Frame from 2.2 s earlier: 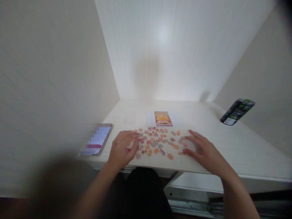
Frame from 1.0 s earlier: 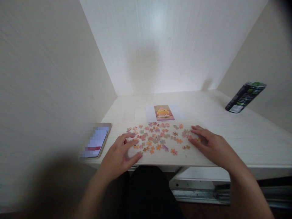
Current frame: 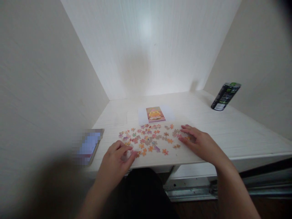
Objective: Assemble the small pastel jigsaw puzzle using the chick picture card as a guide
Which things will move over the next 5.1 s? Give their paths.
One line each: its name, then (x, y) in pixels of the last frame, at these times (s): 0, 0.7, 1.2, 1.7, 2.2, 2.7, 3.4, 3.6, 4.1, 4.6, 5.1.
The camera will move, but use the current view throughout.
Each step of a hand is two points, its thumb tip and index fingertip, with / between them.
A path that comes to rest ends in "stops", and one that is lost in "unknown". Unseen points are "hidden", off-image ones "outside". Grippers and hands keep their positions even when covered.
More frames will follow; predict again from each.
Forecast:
pink jigsaw piece: hidden hidden hidden (175, 135) (175, 135) (175, 135) (175, 135) (175, 135) (174, 137) (173, 139) (164, 139)
left hand: (135, 153)/(134, 150) (135, 152)/(139, 151) (134, 149)/(136, 140) (134, 148)/(136, 140) (135, 148)/(136, 139) (135, 148)/(135, 139) (134, 148)/(135, 141) stops
right hand: (181, 138)/(179, 131) (181, 138)/(179, 130) (182, 137)/(180, 131) (189, 133)/(185, 129) (194, 133)/(189, 128) (184, 138)/(181, 137) (181, 139)/(179, 137) (179, 140)/(175, 134) (181, 139)/(177, 136) (179, 140)/(177, 137) (170, 140)/(170, 137)

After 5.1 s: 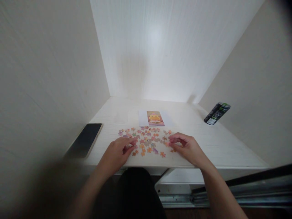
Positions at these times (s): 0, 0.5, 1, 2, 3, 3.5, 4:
pink jigsaw piece: (169, 141) (137, 145) (138, 144) (139, 145) (139, 149) stops
left hand: (134, 147)/(137, 141) (134, 147)/(137, 141) (134, 146)/(136, 140) (133, 146)/(137, 142) (134, 147)/(138, 141) (136, 150)/(139, 146) (137, 150)/(140, 151)
right hand: (170, 144)/(169, 141) (143, 146)/(138, 146) (142, 147)/(140, 148) (141, 149)/(141, 146) (142, 153)/(142, 146) (143, 151)/(142, 147) (144, 152)/(140, 152)

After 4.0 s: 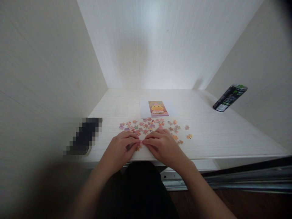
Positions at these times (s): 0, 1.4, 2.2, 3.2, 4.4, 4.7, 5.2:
left hand: (139, 144)/(142, 144) (135, 149)/(136, 151) (111, 133)/(118, 136) (120, 127)/(120, 126) (138, 134)/(138, 128) (141, 134)/(138, 131) (136, 137)/(134, 134)
right hand: (147, 145)/(143, 146) (201, 132)/(199, 138) (202, 124)/(199, 128) (164, 121)/(158, 120) (168, 105)/(167, 105) (195, 89)/(190, 94) (199, 91)/(194, 95)

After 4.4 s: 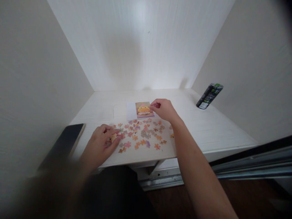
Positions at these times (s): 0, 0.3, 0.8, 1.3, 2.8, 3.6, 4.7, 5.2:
left hand: (120, 139)/(121, 132) (124, 138)/(123, 134) (118, 142)/(118, 138) (118, 140)/(118, 138) (113, 137)/(116, 134) (113, 138)/(115, 135) (111, 137)/(114, 135) (113, 138)/(115, 136)
right hand: (151, 107)/(151, 107) (175, 90)/(172, 95) (179, 92)/(176, 96) (180, 92)/(174, 96) (158, 124)/(160, 122) (163, 121)/(157, 119) (161, 118)/(158, 115) (161, 121)/(157, 117)

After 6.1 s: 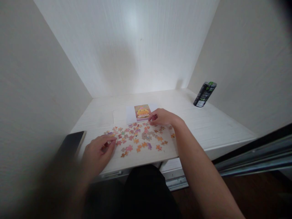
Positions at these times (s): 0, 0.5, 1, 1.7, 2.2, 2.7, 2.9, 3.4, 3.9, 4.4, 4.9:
pinkish-brown jigsaw piece: (148, 125) (148, 124) (146, 125) (138, 124) (133, 135) (131, 143) (130, 146) (131, 147) (131, 148) (133, 146) (135, 148)
left hand: (116, 142)/(116, 140) (116, 143)/(116, 141) (116, 143)/(117, 141) (128, 159)/(132, 152) (127, 163)/(130, 152) (127, 160)/(129, 152) stops
right hand: (153, 123)/(150, 122) (148, 124)/(147, 123) (148, 126)/(144, 127) (142, 126)/(138, 125) (133, 138)/(132, 137) (133, 144)/(131, 144) (133, 145)/(130, 144) (133, 149)/(131, 143) (133, 150)/(132, 144) (135, 149)/(134, 146) (136, 152)/(135, 149)

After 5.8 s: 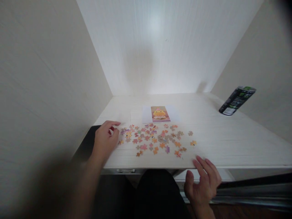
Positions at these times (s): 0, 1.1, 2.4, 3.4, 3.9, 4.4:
left hand: (116, 130)/(120, 125) (127, 134)/(128, 133) stops
right hand: (190, 170)/(194, 161) (186, 155)/(188, 151) (199, 128)/(197, 125) (182, 154)/(180, 152) (196, 151)/(193, 146) (196, 151)/(193, 146)

